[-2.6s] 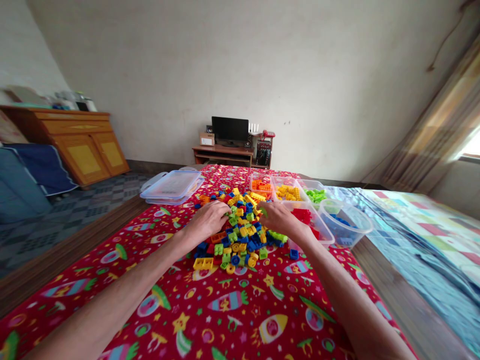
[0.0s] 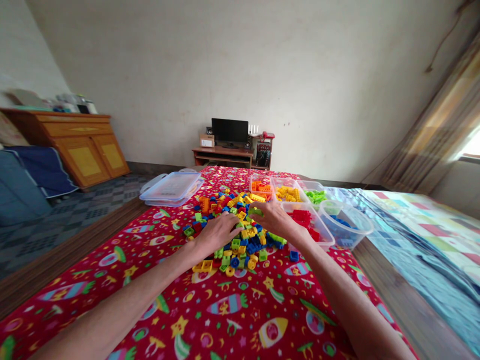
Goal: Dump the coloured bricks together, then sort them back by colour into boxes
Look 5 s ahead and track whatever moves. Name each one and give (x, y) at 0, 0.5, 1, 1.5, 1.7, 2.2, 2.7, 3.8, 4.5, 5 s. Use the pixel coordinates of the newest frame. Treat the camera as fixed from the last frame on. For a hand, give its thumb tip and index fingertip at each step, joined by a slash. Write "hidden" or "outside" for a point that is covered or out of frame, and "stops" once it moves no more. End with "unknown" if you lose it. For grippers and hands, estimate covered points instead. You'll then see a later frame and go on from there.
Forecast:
small green brick: (255, 211) (310, 177) hidden hidden hidden hidden hidden hidden hidden hidden
left hand: (242, 228)/(238, 228) (241, 228)/(238, 228) (241, 227)/(237, 229) (242, 226)/(238, 226) (242, 225)/(236, 229) (240, 220)/(237, 230) (237, 238)/(243, 232) (245, 223)/(242, 222) (237, 251)/(239, 244) (244, 218)/(241, 223)
right hand: (253, 215)/(250, 210) (307, 179)/(306, 178) (309, 178)/(309, 177) (261, 213)/(258, 216) (254, 223)/(251, 226) (242, 227)/(238, 224) (258, 206)/(260, 217) (247, 210)/(249, 220) (251, 209)/(252, 210) (244, 216)/(243, 216)

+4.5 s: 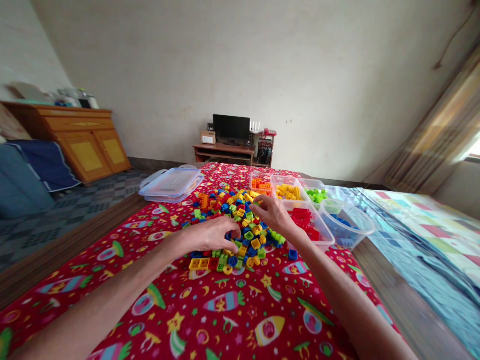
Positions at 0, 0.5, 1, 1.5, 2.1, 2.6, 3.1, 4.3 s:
left hand: (235, 249)/(237, 242) (243, 215)/(239, 221) (244, 212)/(240, 229) (235, 206)/(238, 218) (238, 212)/(240, 222) (223, 280)/(237, 251) (242, 247)/(248, 228) (208, 212)/(217, 212)
right hand: (250, 206)/(251, 207) (242, 213)/(242, 213) (240, 222)/(240, 221) (295, 184)/(295, 190) (304, 182)/(300, 186) (255, 210)/(256, 217) (249, 217)/(249, 222) (250, 229)/(243, 228)

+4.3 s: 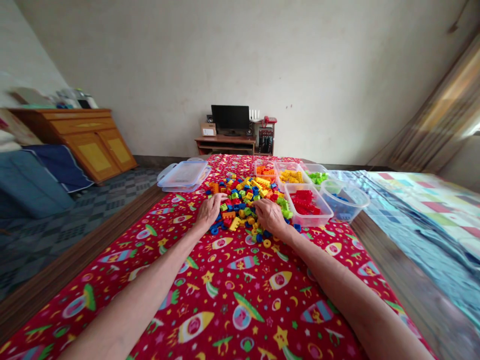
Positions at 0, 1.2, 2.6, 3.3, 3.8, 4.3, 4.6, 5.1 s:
small red brick: hidden hidden hidden (229, 203) (240, 203) (243, 203) (243, 201) (294, 182)
left hand: (220, 196)/(227, 197) (224, 204)/(227, 199) (228, 204)/(236, 202) (228, 200)/(230, 204) (249, 204)/(252, 202) (245, 203)/(243, 202) (246, 202)/(244, 199) (225, 210)/(229, 208)
right hand: (258, 209)/(252, 208) (229, 230)/(227, 230) (288, 186)/(283, 187) (280, 192)/(276, 194) (246, 210)/(243, 204) (247, 207)/(247, 203) (248, 210)/(245, 201) (293, 185)/(291, 181)

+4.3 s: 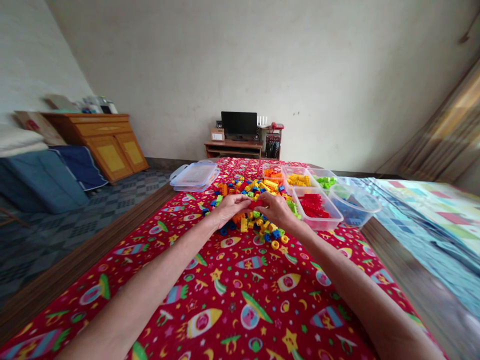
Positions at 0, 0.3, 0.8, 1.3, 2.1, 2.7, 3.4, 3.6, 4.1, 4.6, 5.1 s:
long yellow brick: (244, 225) (244, 225) (244, 225) (244, 225) (244, 225) (244, 225) (246, 234) (246, 233) (248, 226) (256, 216) (266, 204)
small red brick: (252, 203) (253, 202) (303, 185) hidden hidden hidden hidden hidden hidden hidden hidden
left hand: (255, 202)/(252, 202) (256, 202)/(253, 200) (234, 210)/(237, 208) (234, 215)/(240, 209) (249, 221)/(251, 215) (254, 207)/(250, 211) (245, 234)/(249, 227) (246, 237)/(251, 233) (247, 228)/(251, 218) (260, 214)/(261, 197) (241, 204)/(245, 199)
right hand: (256, 207)/(256, 203) (257, 211)/(254, 202) (302, 188)/(299, 184) (305, 187)/(304, 183) (256, 220)/(256, 219) (263, 210)/(257, 209) (263, 209)/(259, 203) (263, 211)/(259, 206) (262, 210)/(258, 206) (252, 204)/(259, 216) (262, 198)/(269, 208)

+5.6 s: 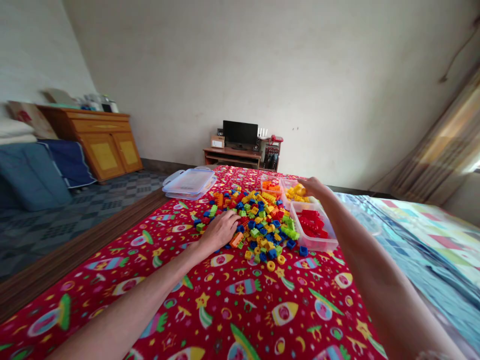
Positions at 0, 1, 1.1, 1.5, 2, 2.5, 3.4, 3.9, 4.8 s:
long orange brick: (236, 240) (236, 240) (236, 240) (246, 224) (247, 225) (258, 220) hidden hidden hidden
left hand: (236, 221)/(241, 220) (240, 217)/(235, 222) (243, 228)/(234, 231) (247, 227)/(243, 228) (249, 221)/(248, 224) (240, 214)/(233, 225) (236, 219)/(239, 214) (234, 226)/(242, 225) (232, 230)/(240, 225)
right hand: (291, 180)/(298, 183) (267, 213)/(263, 218) (267, 213)/(264, 220) (256, 221)/(252, 223) (253, 225)/(245, 219) (259, 220)/(261, 220) (275, 203)/(272, 207) (265, 225)/(257, 218) (265, 215)/(258, 214)

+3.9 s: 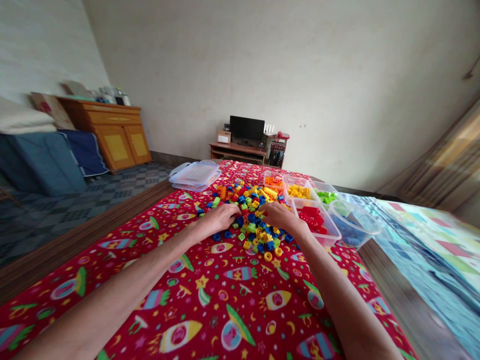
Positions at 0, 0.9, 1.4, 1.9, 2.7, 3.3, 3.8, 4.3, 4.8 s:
bunch of blue bricks: hidden hidden (245, 218) (240, 208) (258, 203) hidden hidden hidden hidden
handful of blue bricks: hidden hidden hidden hidden hidden hidden (220, 228) (230, 222) (245, 206)
left hand: (234, 218)/(242, 218) (233, 221)/(240, 218) (240, 223)/(248, 223) (240, 209)/(242, 209) (247, 208)/(248, 200) (250, 215)/(251, 213) (223, 217)/(223, 217) (227, 229)/(232, 227) (246, 217)/(250, 206)
right hand: (265, 219)/(257, 212) (265, 208)/(258, 207) (251, 221)/(245, 218) (248, 214)/(239, 210) (253, 208)/(254, 211) (341, 198)/(341, 195) (288, 209)/(281, 208) (272, 212)/(268, 212) (244, 209)/(244, 216)

